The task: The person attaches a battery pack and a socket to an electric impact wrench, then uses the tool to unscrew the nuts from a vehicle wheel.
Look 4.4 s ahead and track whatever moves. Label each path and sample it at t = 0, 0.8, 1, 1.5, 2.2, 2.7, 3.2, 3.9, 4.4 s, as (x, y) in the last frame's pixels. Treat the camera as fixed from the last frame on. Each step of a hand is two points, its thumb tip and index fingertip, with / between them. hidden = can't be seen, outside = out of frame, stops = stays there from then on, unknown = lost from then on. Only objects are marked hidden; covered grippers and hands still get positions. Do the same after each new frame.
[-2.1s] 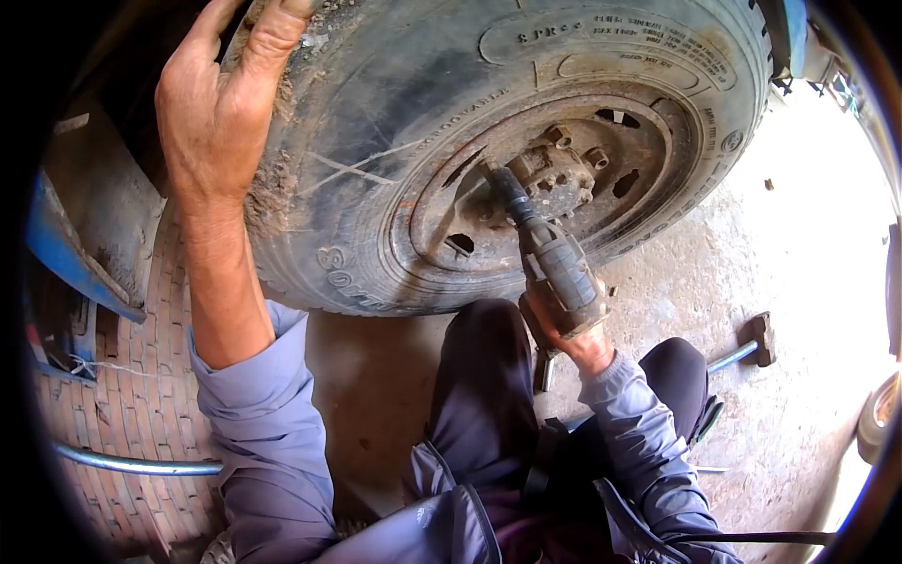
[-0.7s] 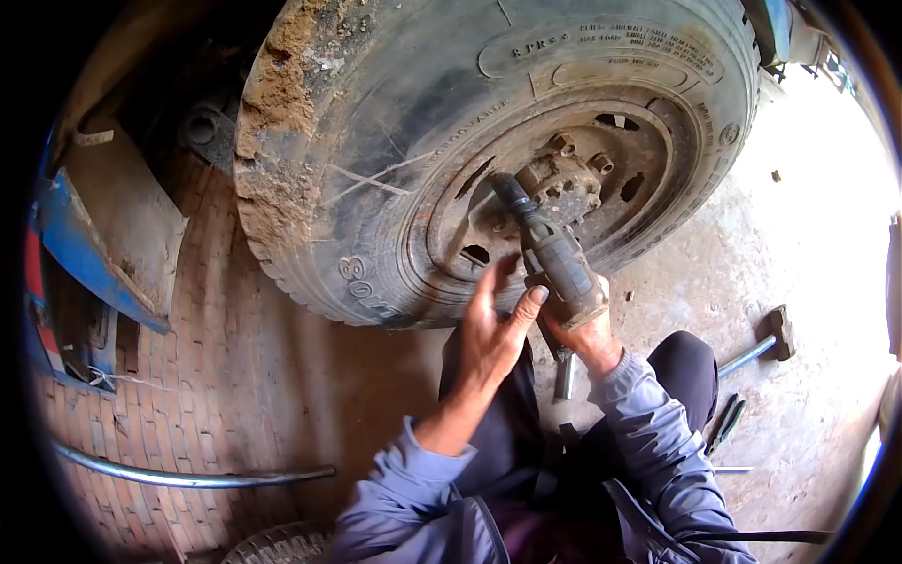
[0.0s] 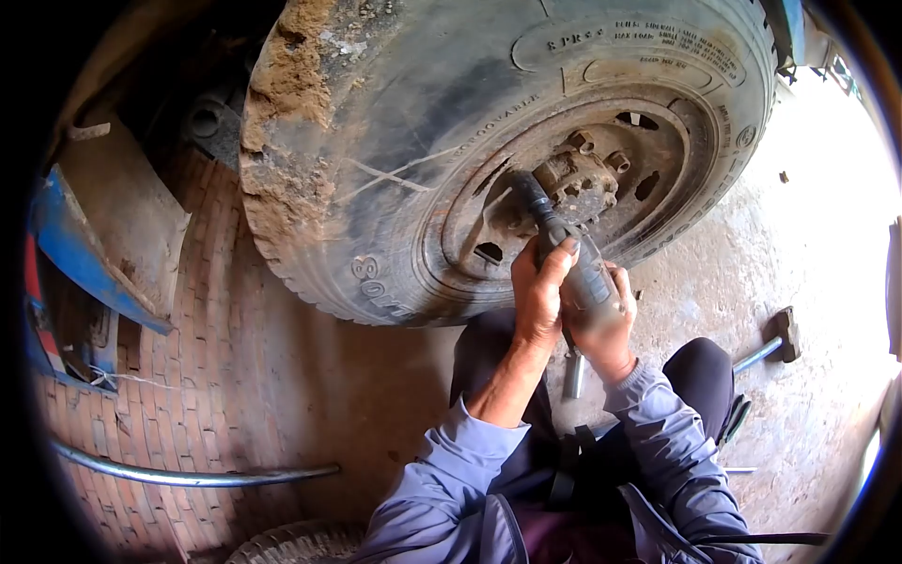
left hand: (569, 243)/(571, 244) (563, 237)/(567, 241) (556, 238)/(574, 242) (550, 235)/(574, 241) (554, 232)/(578, 236) (554, 231)/(577, 235) (553, 230)/(576, 232) (550, 230)/(577, 233) (546, 229)/(571, 230)
right hand: (558, 292)/(590, 264) (543, 295)/(544, 281) (544, 299)/(555, 251) (546, 298)/(560, 240) (551, 298)/(569, 238) (554, 300)/(573, 235) stops

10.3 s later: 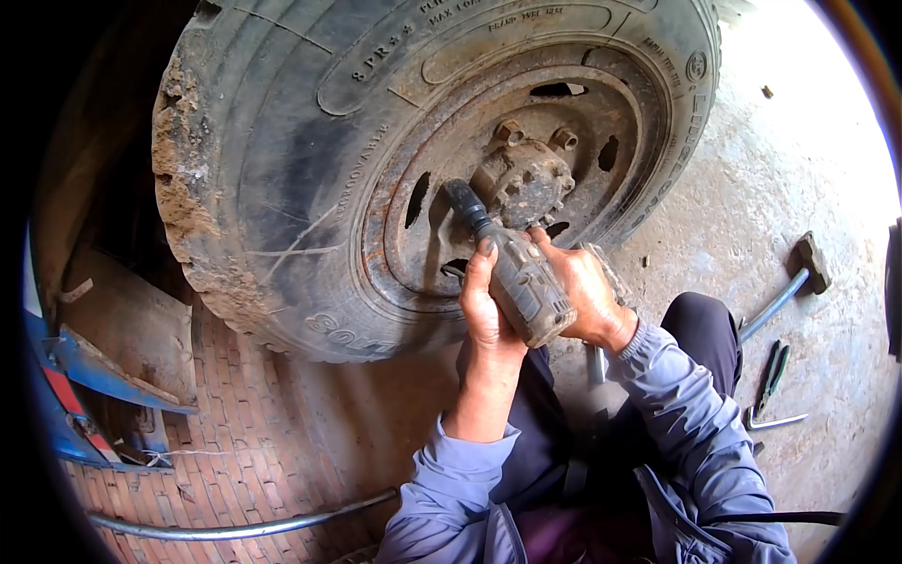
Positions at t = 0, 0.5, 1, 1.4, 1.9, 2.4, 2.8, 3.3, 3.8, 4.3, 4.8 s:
left hand: (478, 243)/(515, 235) (475, 244)/(515, 234) (478, 243)/(513, 235) (477, 244)/(514, 235) (456, 216)/(505, 217) (460, 207)/(494, 219) (460, 212)/(491, 219) (461, 209)/(492, 218) (463, 210)/(492, 218) (464, 210)/(493, 215) (466, 215)/(495, 223)
right hand: (530, 305)/(531, 230) (529, 306)/(532, 230) (530, 303)/(531, 230) (531, 304)/(532, 231) (529, 295)/(531, 237) (528, 303)/(536, 256) (532, 303)/(544, 253) (533, 301)/(543, 264) (531, 299)/(549, 251) (528, 297)/(543, 267) (500, 315)/(512, 270)

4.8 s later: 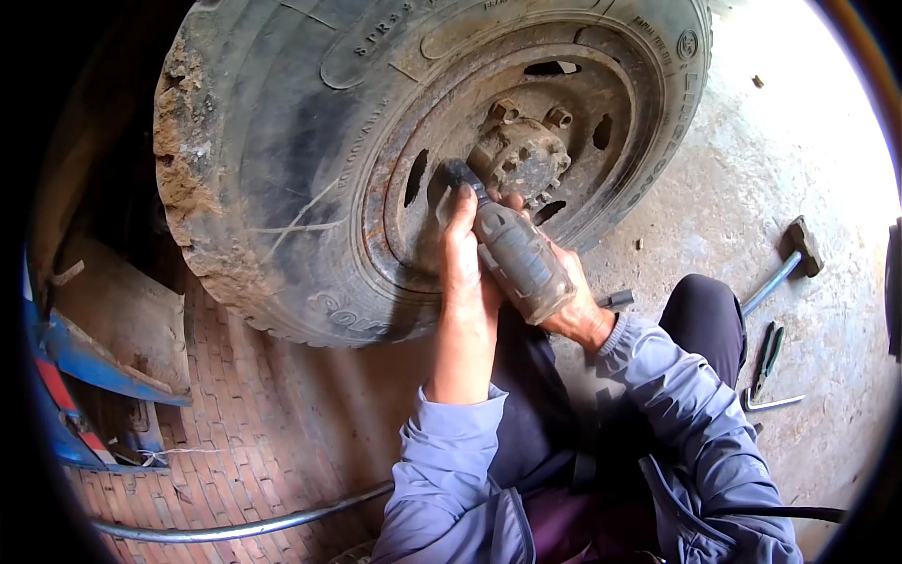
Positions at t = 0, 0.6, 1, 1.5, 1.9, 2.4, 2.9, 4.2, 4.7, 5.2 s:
gray cordless impact wrench with black socket: (517, 258) (595, 299) (621, 241) (616, 230) (611, 236) (618, 232) (613, 235) (619, 231) (613, 227) (604, 226)
left hand: (465, 190)/(494, 198) (557, 241)/(581, 251) (587, 185)/(606, 199) (582, 175)/(597, 189) (581, 178)/(594, 190) (586, 174)/(600, 186) (586, 177)/(596, 189) (583, 176)/(595, 185) (590, 183)/(590, 192) (140, 194)/(113, 179)
right hand: (500, 291)/(510, 246) (589, 324)/(606, 295) (610, 258)/(616, 232) (610, 254)/(609, 227) (606, 253)/(625, 231) (620, 255)/(635, 240) (603, 254)/(613, 237) (608, 247)/(612, 220) (594, 250)/(596, 216) (592, 247)/(593, 228)

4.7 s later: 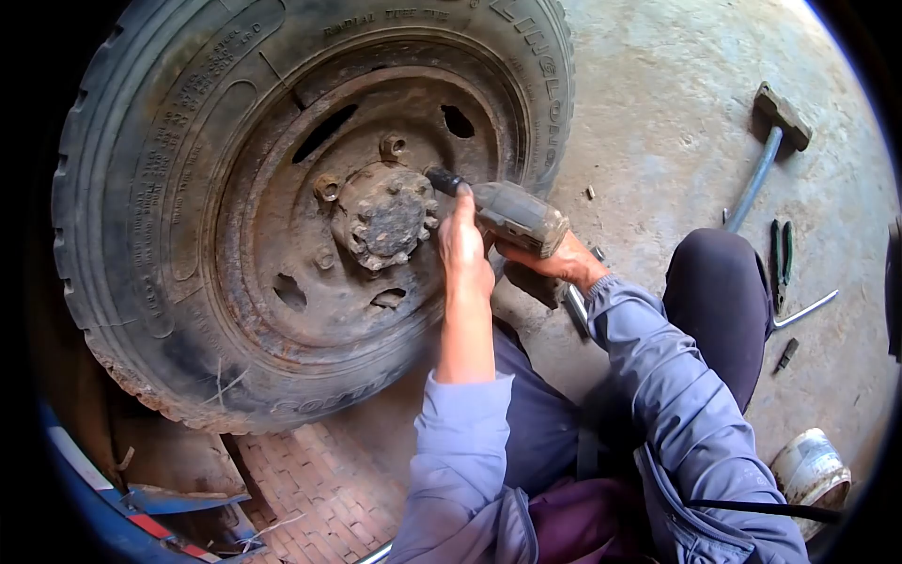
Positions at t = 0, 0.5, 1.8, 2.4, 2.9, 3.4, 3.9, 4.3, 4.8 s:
left hand: (461, 188)/(476, 190) (136, 434)/(120, 428) (133, 414)/(138, 380) unknown
right hand: (503, 251)/(492, 213) (502, 248)/(496, 225) (507, 238)/(504, 211) (509, 238)/(509, 213) stops

